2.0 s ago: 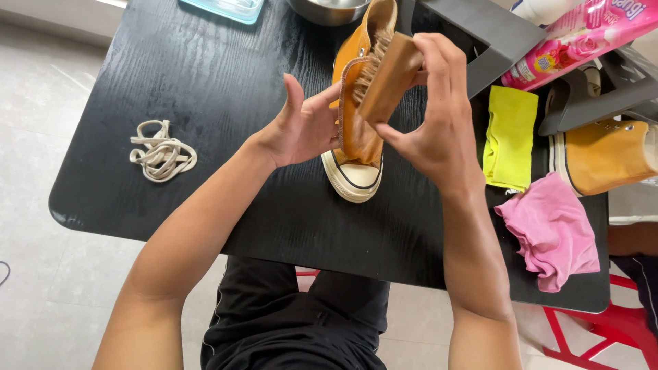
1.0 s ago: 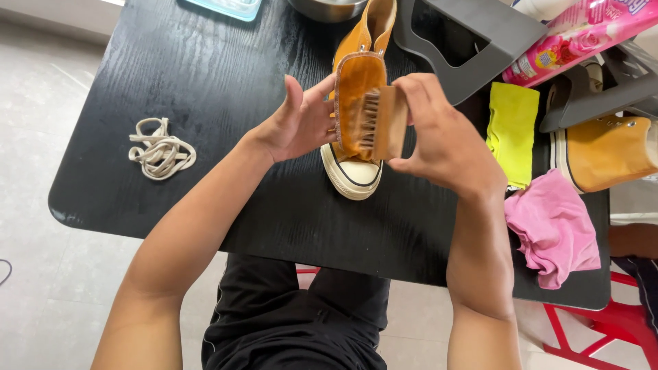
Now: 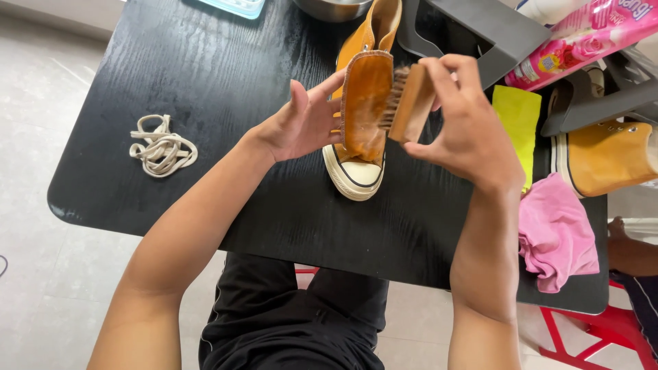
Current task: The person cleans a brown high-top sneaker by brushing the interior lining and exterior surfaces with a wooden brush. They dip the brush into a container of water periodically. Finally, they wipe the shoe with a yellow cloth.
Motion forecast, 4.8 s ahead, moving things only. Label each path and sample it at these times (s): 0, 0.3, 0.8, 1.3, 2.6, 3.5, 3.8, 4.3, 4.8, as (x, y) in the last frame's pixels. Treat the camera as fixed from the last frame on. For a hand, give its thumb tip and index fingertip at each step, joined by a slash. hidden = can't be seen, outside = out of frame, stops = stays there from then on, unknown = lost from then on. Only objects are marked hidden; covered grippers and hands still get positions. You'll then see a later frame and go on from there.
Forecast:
mustard-brown high-top sneaker: (360, 113) (357, 113) (353, 84) (352, 121) (353, 123) (351, 124) (365, 111) stops
wooden brush with brown bristles: (407, 103) (381, 115) (366, 123) (377, 100) (373, 101) (365, 107) (417, 105) (397, 99) (399, 83)
left hand: (293, 87)/(368, 68) (289, 89)/(370, 68) (281, 99)/(373, 73) (281, 103)/(373, 76) (274, 90)/(376, 78) (273, 85)/(373, 75) (275, 88)/(369, 70) (280, 90)/(371, 71) (286, 96)/(372, 73)
right hand: (405, 150)/(418, 66) (381, 162)/(385, 75) (372, 168)/(371, 83) (371, 149)/(390, 61) (366, 144)/(391, 57) (366, 154)/(383, 61) (404, 153)/(427, 65) (389, 147)/(409, 59) (385, 131)/(423, 37)

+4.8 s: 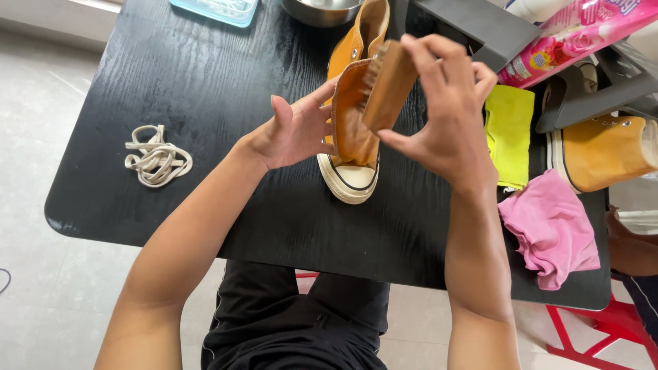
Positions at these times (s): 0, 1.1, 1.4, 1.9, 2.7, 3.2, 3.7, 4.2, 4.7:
mustard-brown high-top sneaker: (353, 118) (351, 112) (354, 109) (366, 114) (357, 112) (356, 115) (352, 116) (342, 116) (340, 114)
wooden brush with brown bristles: (387, 85) (386, 14) (404, 20) (424, 28) (420, 33) (420, 38) (409, 44) (404, 45) (402, 46)
left hand: (272, 103)/(360, 77) (312, 118)/(346, 59) (317, 121)/(343, 64) (356, 152)/(377, 84) (334, 145)/(369, 79) (327, 139)/(362, 90) (324, 142)/(348, 102) (322, 134)/(338, 108) (337, 136)/(338, 105)
right hand: (375, 134)/(407, 39) (392, 58)/outside (416, 61)/outside (438, 63)/outside (430, 68)/(440, 1) (428, 71)/(441, 5) (414, 76)/(428, 10) (413, 79)/(424, 12) (410, 78)/(423, 11)

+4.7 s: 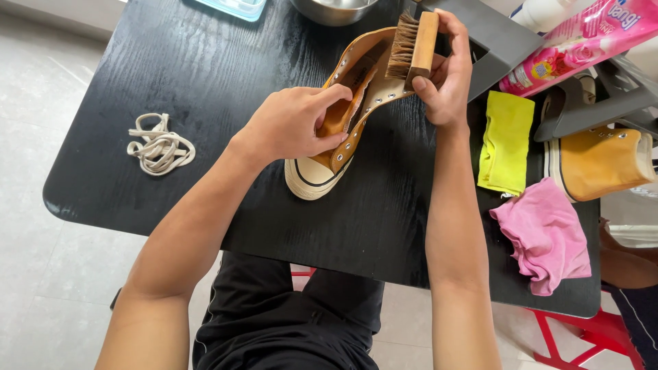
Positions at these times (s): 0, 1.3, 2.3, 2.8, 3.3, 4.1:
mustard-brown high-top sneaker: (347, 113) (351, 117) (355, 111) (349, 109) (350, 115) (334, 115)
wooden brush with brown bristles: (413, 48) (428, 37) (422, 43) (417, 43) (421, 42) (390, 55)
left hand: (344, 135)/(346, 104) (343, 113)/(360, 96) (326, 111)/(325, 120) (321, 104)/(325, 105) (346, 99)/(350, 108) (333, 72)/(363, 20)
right hand: (420, 80)/(435, 16) (440, 76)/(445, 6) (433, 81)/(445, 11) (429, 82)/(442, 10) (435, 82)/(444, 8) (383, 88)/(415, 20)

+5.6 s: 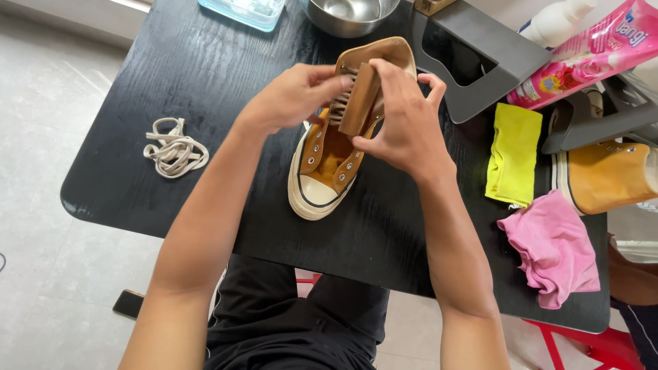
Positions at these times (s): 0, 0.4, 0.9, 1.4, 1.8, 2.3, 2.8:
mustard-brown high-top sneaker: (333, 146) (335, 144) (335, 142) (338, 142) (341, 141) (343, 136) (334, 147)
wooden brush with brown bristles: (355, 99) (356, 95) (364, 88) (365, 85) (386, 54) (386, 15) outside
left hand: (346, 90)/(360, 90) (320, 146)/(330, 123) (317, 146)/(345, 118) (330, 130)/(368, 92) (329, 133)/(370, 92) (343, 83)/(350, 87) (333, 80)/(346, 92)
right hand: (353, 140)/(371, 66) (351, 134)/(377, 61) (348, 124)/(386, 62) (359, 123)/(383, 46) (369, 97)/(414, 18) (369, 65)/outside outside

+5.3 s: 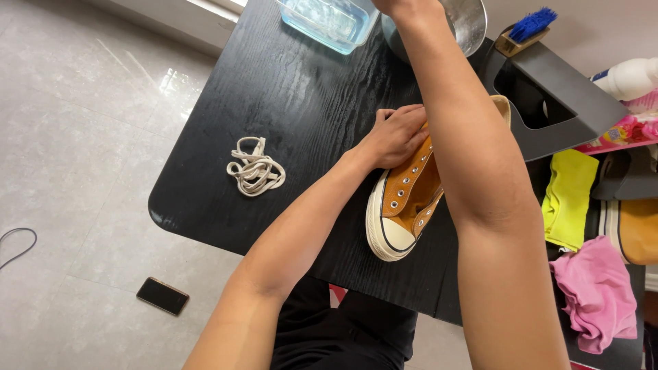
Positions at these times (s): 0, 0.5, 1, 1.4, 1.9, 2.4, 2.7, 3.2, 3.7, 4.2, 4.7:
mustard-brown high-top sneaker: (413, 185) (422, 182) (439, 177) (456, 181) (441, 194) (422, 193) (424, 195) (426, 193) (427, 194) (430, 188) (432, 180)
wooden brush with brown bristles: hidden hidden (575, 106) (611, 194) (546, 204) (499, 171) (474, 149) (467, 140) (473, 155) (472, 190) (503, 194)
left hand: (430, 130)/(434, 125) (414, 135)/(451, 111) (409, 148)/(451, 121) (449, 232)/(473, 214) (463, 133)/(476, 120) (426, 129)/(430, 132) (439, 147)/(445, 151) (424, 147)/(446, 147) (427, 138)/(445, 142) (424, 138)/(440, 143) (414, 132)/(432, 134)

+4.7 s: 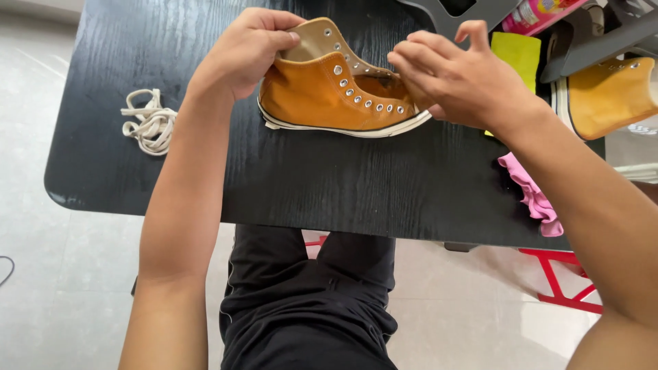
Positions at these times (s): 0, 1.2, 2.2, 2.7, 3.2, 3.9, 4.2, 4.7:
mustard-brown high-top sneaker: (334, 90) (335, 88) (340, 87) (342, 96) (333, 104) (328, 108) (330, 102) (334, 101)
wooden brush with brown bristles: (413, 88) (382, 47) (412, 48) (391, 36) (341, 43) (331, 39) (337, 32) (349, 24)
left hand: (296, 38)/(317, 36) (296, 38)/(318, 32) (298, 42)/(324, 31) (316, 48)/(335, 59) (309, 48)/(316, 63) (301, 49)/(319, 63) (301, 46)/(319, 58) (302, 48)/(325, 58)
right hand: (437, 96)/(393, 53) (399, 72)/(371, 60) (395, 78)/(426, 13) (368, 71)/(401, 22) (336, 81)/(333, 38) (325, 75)/(337, 22) (324, 75)/(346, 22) (328, 68)/(356, 19)

